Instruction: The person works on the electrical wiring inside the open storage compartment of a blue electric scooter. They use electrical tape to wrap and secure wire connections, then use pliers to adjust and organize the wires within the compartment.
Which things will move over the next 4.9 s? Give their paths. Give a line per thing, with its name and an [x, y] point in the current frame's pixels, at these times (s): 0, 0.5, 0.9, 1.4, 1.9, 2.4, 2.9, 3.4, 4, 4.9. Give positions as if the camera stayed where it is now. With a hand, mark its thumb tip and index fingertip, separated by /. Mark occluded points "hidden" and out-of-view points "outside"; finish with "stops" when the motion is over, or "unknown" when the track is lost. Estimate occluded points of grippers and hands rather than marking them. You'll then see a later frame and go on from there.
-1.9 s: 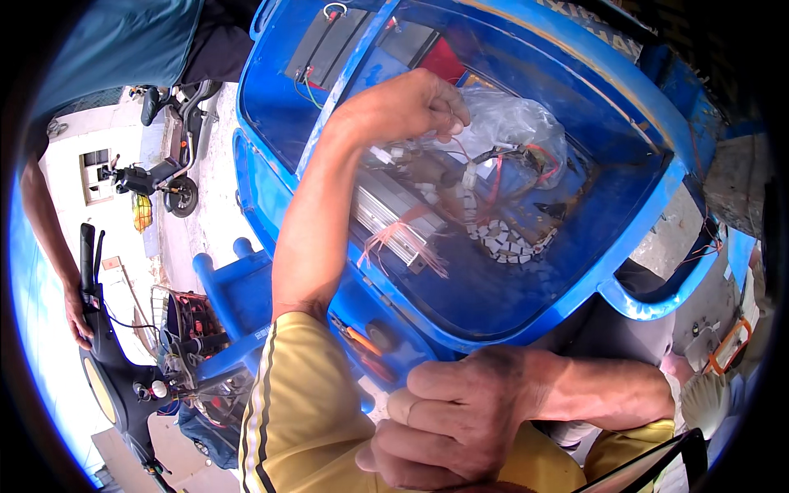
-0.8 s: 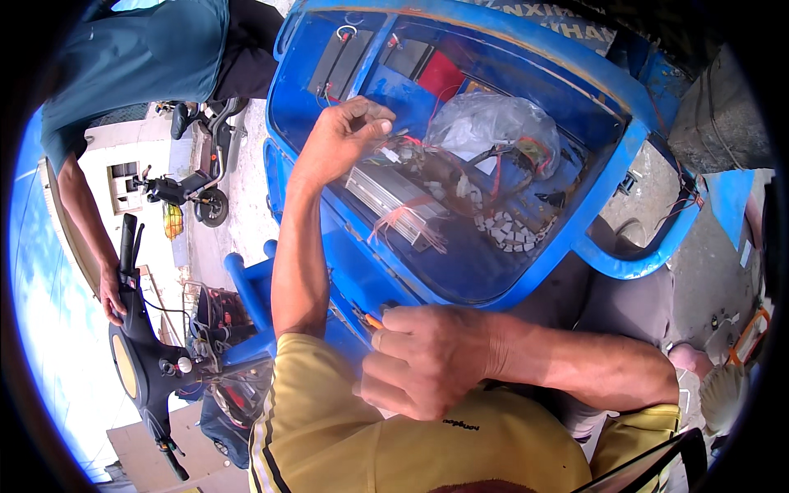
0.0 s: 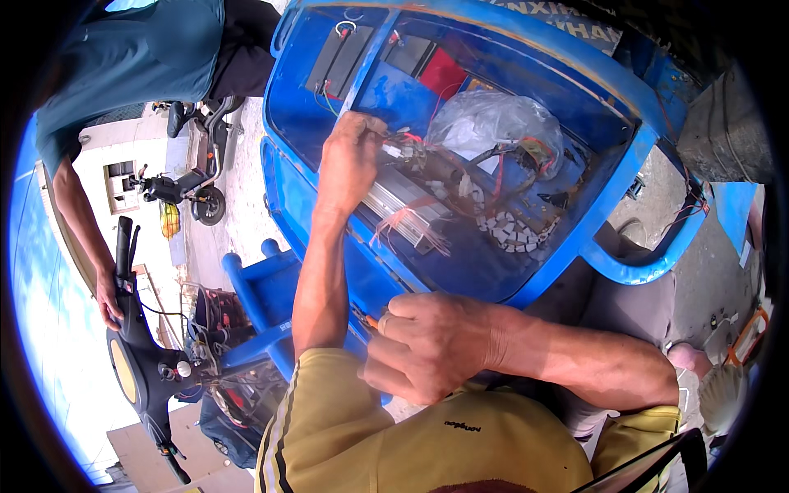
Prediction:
left hand: [376, 140]/[381, 127] [381, 153]/[381, 143] [370, 143]/[367, 142] [382, 155]/[372, 136] [379, 165]/[377, 132] [360, 141]/[368, 131] [355, 147]/[361, 144] [385, 159]/[380, 136] [356, 139]/[360, 132] [381, 165]/[374, 152]
right hand: [387, 364]/[404, 357] [384, 346]/[404, 345] [386, 345]/[408, 345] [387, 346]/[407, 346] [388, 342]/[406, 342] [390, 339]/[408, 341] [393, 345]/[407, 339] [391, 344]/[408, 340] [393, 343]/[407, 337] [391, 330]/[412, 334]

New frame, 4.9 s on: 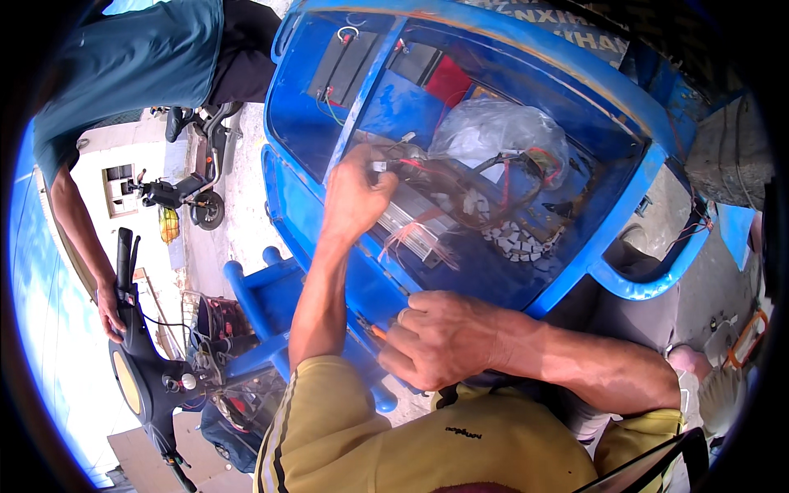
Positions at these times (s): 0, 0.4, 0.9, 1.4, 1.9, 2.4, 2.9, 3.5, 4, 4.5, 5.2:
left hand: [387, 176]/[379, 162] [378, 170]/[373, 158] [372, 157]/[374, 153] [366, 154]/[365, 146] [360, 163]/[362, 144] [360, 157]/[356, 135] [353, 160]/[356, 152] [387, 180]/[388, 156] [381, 172]/[385, 151] [386, 175]/[381, 163] [378, 172]/[374, 152]
right hand: [400, 344]/[421, 348] [408, 349]/[422, 349] [403, 348]/[422, 352] [402, 349]/[421, 353] [403, 350]/[423, 355] [400, 350]/[419, 349] [401, 353]/[421, 351] [397, 336]/[423, 351] [399, 311]/[414, 309] [452, 151]/[460, 156] [436, 160]/[425, 152]

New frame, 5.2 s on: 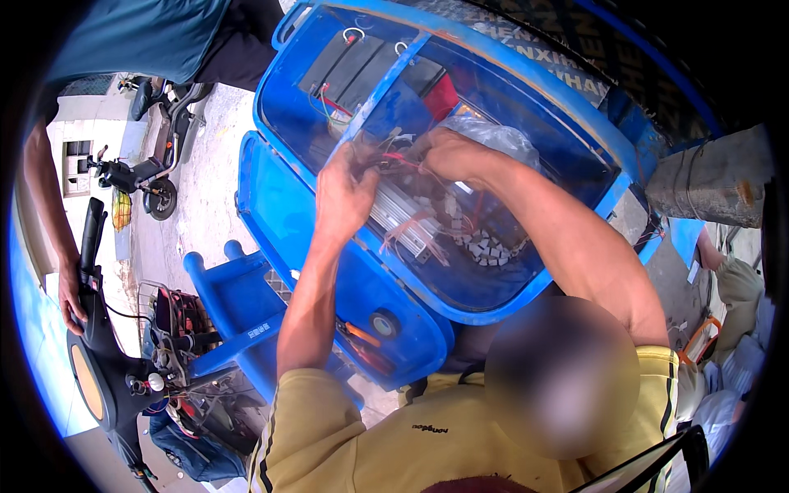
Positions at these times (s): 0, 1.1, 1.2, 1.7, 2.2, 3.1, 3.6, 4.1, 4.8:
left hand: [371, 171]/[369, 152] [375, 188]/[368, 180] [375, 187]/[368, 180] [371, 165]/[369, 151] [373, 160]/[366, 149] [349, 163]/[360, 159] [382, 179]/[381, 153] [378, 175]/[376, 164] [375, 172]/[374, 161]
right hand: [424, 167]/[411, 159] [433, 158]/[420, 149] [434, 157]/[422, 145] [422, 162]/[406, 156] [406, 154]/[404, 163] [410, 148]/[420, 150] [408, 140]/[418, 143] [411, 143]/[420, 149] [427, 152]/[411, 136]

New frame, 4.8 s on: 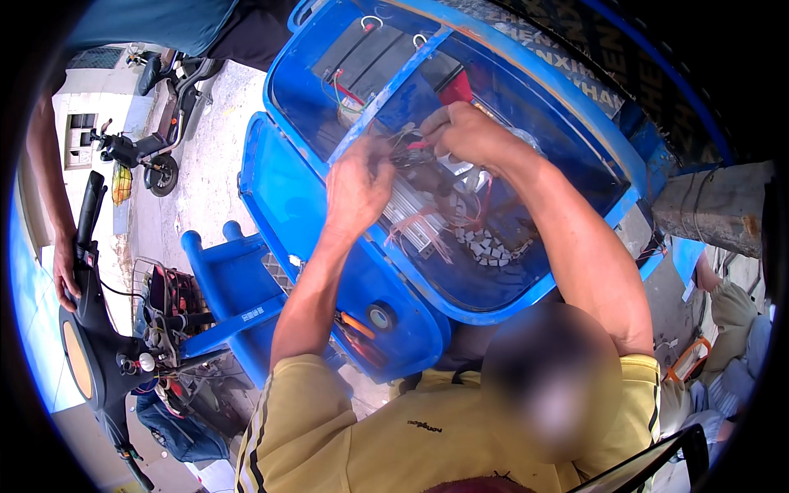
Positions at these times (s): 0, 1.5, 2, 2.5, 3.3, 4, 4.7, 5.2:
bundle of colored wires with white connectors: [411, 148] [404, 153] [403, 151] [408, 144] [407, 151] [396, 143] [388, 135] [388, 138]
left hand: [385, 162]/[384, 151] [388, 160]/[389, 149] [388, 157]/[383, 155] [410, 172]/[406, 161] [385, 168]/[386, 172] [381, 166]/[386, 167] [380, 147]/[374, 147] [380, 149]/[371, 143]
right hand: [439, 147]/[424, 129] [424, 142]/[416, 132] [414, 130]/[413, 122] [429, 128]/[420, 116] [424, 123]/[419, 121] [410, 116]/[418, 124] [408, 136]/[404, 121] [412, 143]/[410, 135]

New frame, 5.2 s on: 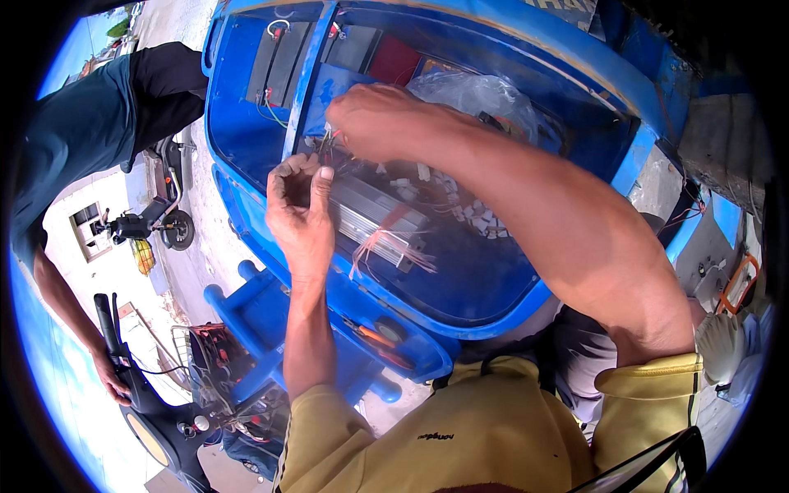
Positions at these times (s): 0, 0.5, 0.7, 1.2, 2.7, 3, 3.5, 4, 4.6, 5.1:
left hand: [321, 167]/[312, 162] [333, 177]/[329, 181] [346, 180]/[341, 178] [414, 200]/[419, 192] [430, 134]/[436, 129] [426, 129]/[433, 118] [431, 137]/[437, 120] [436, 143]/[439, 125] [418, 158]/[425, 145] [427, 191]/[429, 186]
right hand: [357, 142]/[354, 133] [354, 128]/[347, 119] [355, 124]/[346, 118] [354, 118]/[342, 109] [351, 107]/[340, 97] [354, 100]/[342, 94] [353, 101]/[347, 97] [356, 99]/[350, 99] [350, 101]/[341, 100] [365, 114]/[342, 111]

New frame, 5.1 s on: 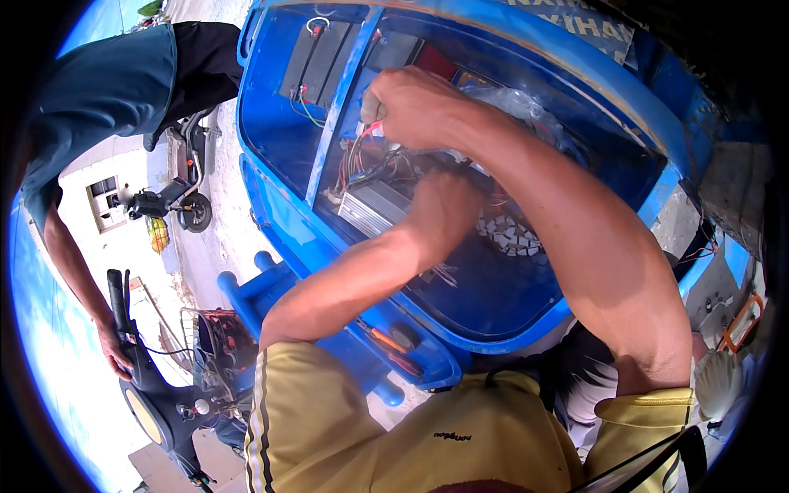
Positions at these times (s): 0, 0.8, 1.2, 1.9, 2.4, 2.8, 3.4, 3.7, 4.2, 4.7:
bundle of colored wires with white connectors: [370, 157] [382, 133] [406, 134] [460, 159] [458, 156] [465, 154] [464, 154] [465, 153] [461, 159] [418, 157]
left hand: [453, 203]/[455, 199] [436, 178]/[451, 168] [435, 161]/[450, 160] [446, 153]/[456, 148] [437, 141]/[452, 140] [439, 151]/[453, 144] [444, 154]/[458, 147] [446, 155]/[457, 147] [446, 151]/[452, 143] [389, 172]/[397, 158]
right hand: [401, 123]/[377, 117] [403, 108]/[384, 103] [417, 95]/[405, 88] [493, 156]/[490, 143] [496, 155]/[485, 149] [494, 144]/[486, 135] [498, 136]/[487, 131] [500, 138]/[485, 134] [509, 161]/[497, 158] [479, 138]/[468, 135]

